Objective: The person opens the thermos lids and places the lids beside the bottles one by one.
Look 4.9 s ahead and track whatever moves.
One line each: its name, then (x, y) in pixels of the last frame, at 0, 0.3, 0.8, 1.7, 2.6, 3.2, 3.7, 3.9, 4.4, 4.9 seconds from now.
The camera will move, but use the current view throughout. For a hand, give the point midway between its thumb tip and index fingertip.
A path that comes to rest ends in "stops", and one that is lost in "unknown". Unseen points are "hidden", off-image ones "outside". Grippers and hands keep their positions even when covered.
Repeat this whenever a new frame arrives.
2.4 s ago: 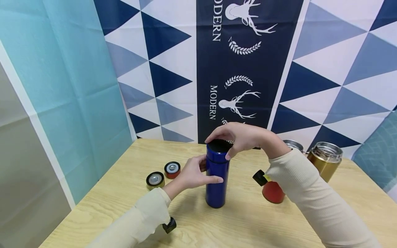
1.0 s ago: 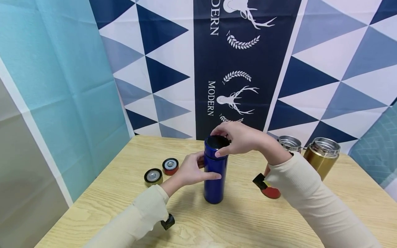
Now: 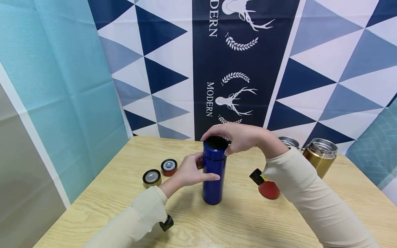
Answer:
blue thermos bottle: (213, 180) (213, 180) (213, 179) (213, 179) (213, 179) (213, 179) (212, 177) (209, 171) (196, 153) (196, 150)
blue thermos lid: (215, 147) (215, 147) (214, 146) (215, 146) (215, 147) (215, 147) (219, 137) (229, 131) (231, 155) (230, 179)
right hand: (221, 148) (219, 148) (219, 145) (219, 146) (219, 144) (222, 147) (226, 137) (234, 131) (238, 153) (236, 178)

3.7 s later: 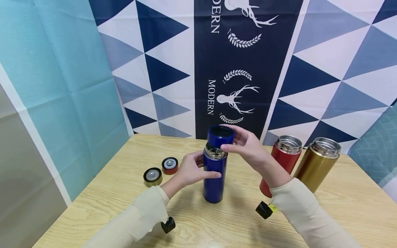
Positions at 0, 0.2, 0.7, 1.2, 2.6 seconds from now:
blue thermos bottle: (214, 176) (211, 170) (197, 152) (197, 149) hidden
blue thermos lid: (221, 136) (231, 130) (233, 154) (232, 179) hidden
left hand: (224, 163) (219, 157) (204, 139) (204, 136) unknown
right hand: (228, 136) (236, 130) (240, 153) (238, 177) unknown

